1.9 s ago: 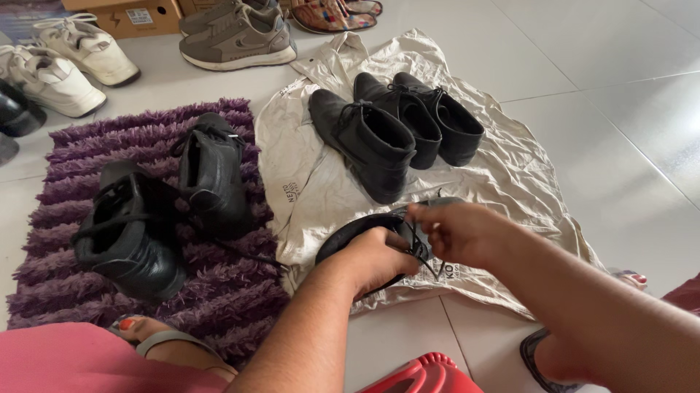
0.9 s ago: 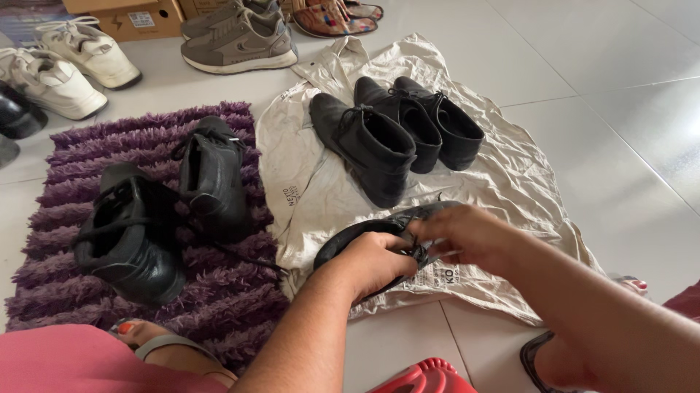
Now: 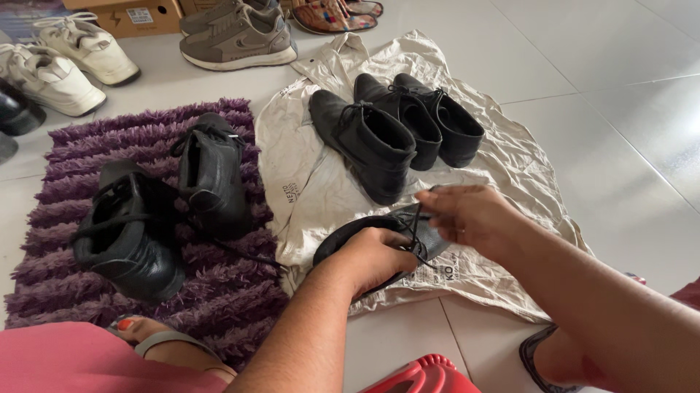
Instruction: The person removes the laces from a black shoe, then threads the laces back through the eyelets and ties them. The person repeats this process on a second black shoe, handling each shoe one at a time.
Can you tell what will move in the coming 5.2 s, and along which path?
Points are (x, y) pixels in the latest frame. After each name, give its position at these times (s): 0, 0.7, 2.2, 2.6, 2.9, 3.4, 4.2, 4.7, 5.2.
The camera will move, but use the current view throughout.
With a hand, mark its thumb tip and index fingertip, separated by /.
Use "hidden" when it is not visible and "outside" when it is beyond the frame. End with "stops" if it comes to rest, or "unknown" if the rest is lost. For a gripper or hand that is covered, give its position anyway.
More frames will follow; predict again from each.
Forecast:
left hand: (416, 268)/(411, 248) (416, 268)/(414, 249) (417, 271)/(399, 233) (415, 268)/(392, 229) (414, 271)/(399, 231) (411, 270)/(401, 227) (414, 271)/(420, 228) (412, 268)/(407, 241) (415, 270)/(405, 239)
right hand: (423, 199)/(423, 205) (413, 221)/(416, 223) (410, 231)/(411, 232) (420, 221)/(415, 227) (401, 231)/(405, 239) (413, 231)/(409, 232) (421, 230)/(412, 223) (423, 223)/(415, 221) (416, 233)/(409, 237)

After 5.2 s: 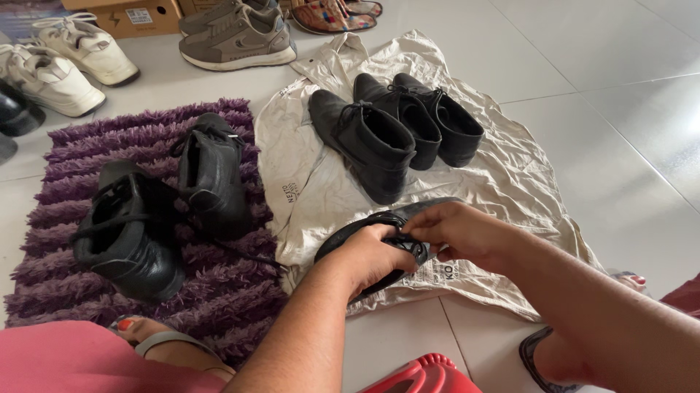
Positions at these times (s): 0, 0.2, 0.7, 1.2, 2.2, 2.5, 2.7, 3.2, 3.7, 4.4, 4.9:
black shoelace: (406, 233) (404, 233) (413, 235) (404, 232) (404, 231) (415, 231) (412, 210) (415, 224) stops
left hand: (414, 270)/(404, 238) (413, 271)/(395, 224) (415, 268)/(419, 237) (409, 270)/(398, 224) (411, 269)/(402, 217) (410, 268)/(413, 223) (408, 269)/(412, 224) (414, 268)/(414, 254) stops
right hand: (415, 233)/(408, 236) (413, 235)/(407, 237) (413, 218)/(407, 228) (410, 225)/(409, 230) (406, 224)/(407, 232) (426, 213)/(428, 225) (460, 175)/(459, 174) (421, 232)/(426, 229) (443, 211)/(439, 209) (421, 235)/(420, 237) (443, 210)/(439, 206)

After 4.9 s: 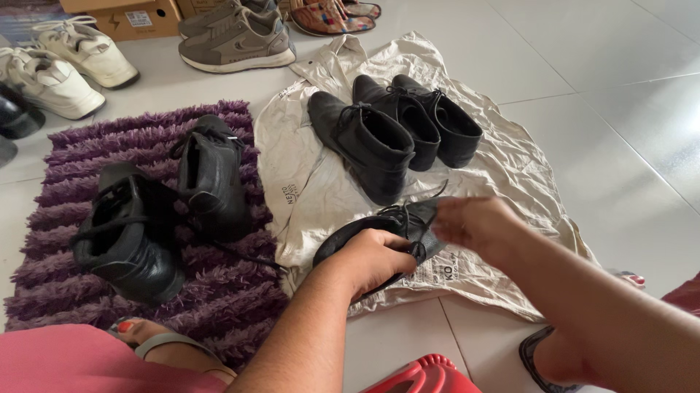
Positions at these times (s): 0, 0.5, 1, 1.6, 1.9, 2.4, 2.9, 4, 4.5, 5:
black shoelace: (416, 222) (410, 223) (424, 228) (416, 228) (416, 229) (418, 228) (416, 232) (427, 232) (432, 223) (411, 208)
right hand: (443, 210)/(439, 206) (423, 251)/(418, 238) (454, 209)/(449, 209) (441, 219)/(437, 224) (444, 221)/(443, 222) (439, 235)/(436, 232) (429, 245)/(425, 241) (429, 251)/(429, 251) (471, 205)/(472, 199) (409, 223)/(399, 219)

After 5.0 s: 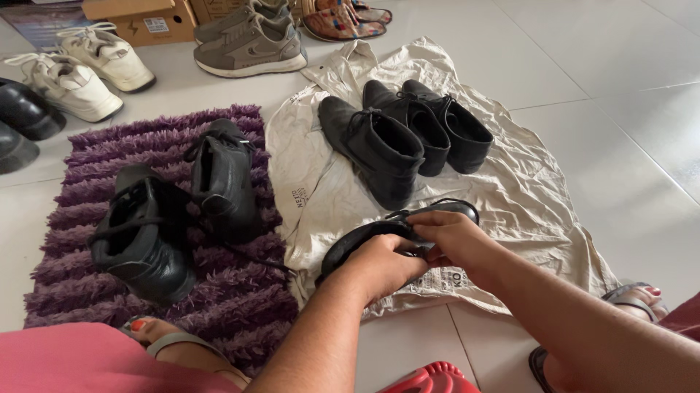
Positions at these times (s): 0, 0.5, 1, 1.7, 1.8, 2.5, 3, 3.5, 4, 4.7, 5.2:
black shoelace: (420, 214) (425, 214) (450, 215) (448, 206) (447, 206) (447, 232) (451, 201) (451, 202) (456, 202) (441, 264) (452, 255)
right hand: (417, 229)/(408, 225) (443, 206)/(440, 208) (516, 193)/(511, 188) (422, 236)/(416, 231) (421, 234)/(414, 230) (450, 220)/(446, 215) (422, 238)/(413, 218) (423, 238)/(405, 229) (431, 234)/(425, 229) (417, 229)/(408, 218) (439, 228)/(432, 223)

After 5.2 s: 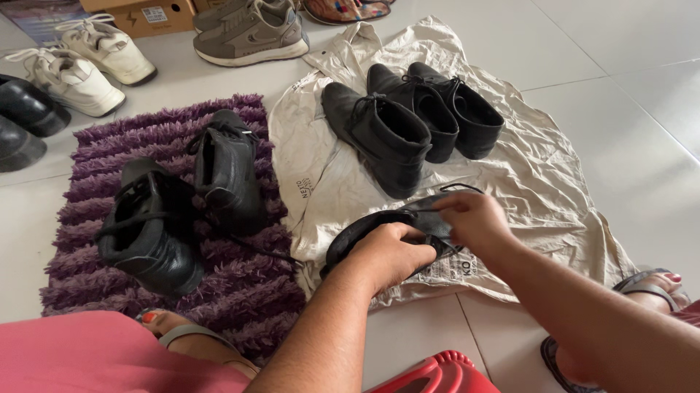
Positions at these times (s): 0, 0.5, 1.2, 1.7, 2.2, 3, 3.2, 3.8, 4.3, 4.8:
black leather ankle boot: (407, 230) (407, 232) (407, 231) (407, 232) (407, 233) (408, 229) (411, 228) (411, 230) (404, 230) (394, 239)
black shoelace: (457, 242) (478, 256) (475, 254) (478, 238) (477, 258) (479, 241) (477, 238) (475, 230) (463, 239) (466, 224)
left hand: (430, 258)/(422, 239) (428, 258)/(422, 240) (429, 258)/(421, 240) (428, 258)/(423, 242) (431, 257)/(423, 242) (429, 253)/(420, 247) (430, 254)/(421, 248) (431, 270)/(417, 248) (417, 226)/(408, 218) (413, 234)/(404, 227)
right hand: (444, 216)/(437, 210) (441, 214)/(439, 194) (448, 213)/(443, 205) (503, 213)/(513, 194) (448, 218)/(439, 205) (495, 237)/(486, 227) (479, 244)/(476, 234) (473, 239)/(468, 235) (471, 241)/(465, 232) (465, 251)/(464, 240)

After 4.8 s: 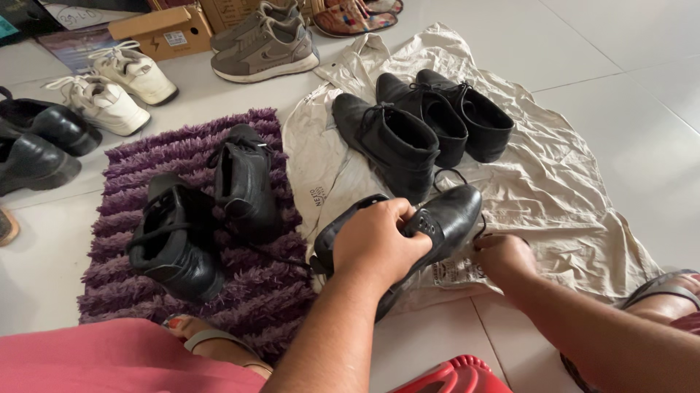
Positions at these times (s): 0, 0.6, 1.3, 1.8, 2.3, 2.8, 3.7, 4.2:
black leather ankle boot: (402, 242) (412, 237) (470, 230) (485, 228) (498, 233) (510, 237) (576, 177) (567, 175)
black shoelace: (479, 227) (419, 291) hidden hidden (412, 230) (411, 230) (420, 270) (409, 272)
left hand: (421, 238)/(412, 231) (428, 214)/(414, 206) (478, 189)/(469, 198) (511, 198)/(500, 199) (528, 213)/(530, 213) (508, 168)/(510, 173) (436, 199)/(441, 205) (419, 197)/(429, 203)
right hand: (479, 255)/(478, 244) (433, 268)/(423, 260) (481, 177)/(478, 196) (499, 224)/(504, 200) (500, 225)/(496, 215) (544, 230)/(536, 213) (631, 162)/(637, 161) (512, 154)/(508, 151)

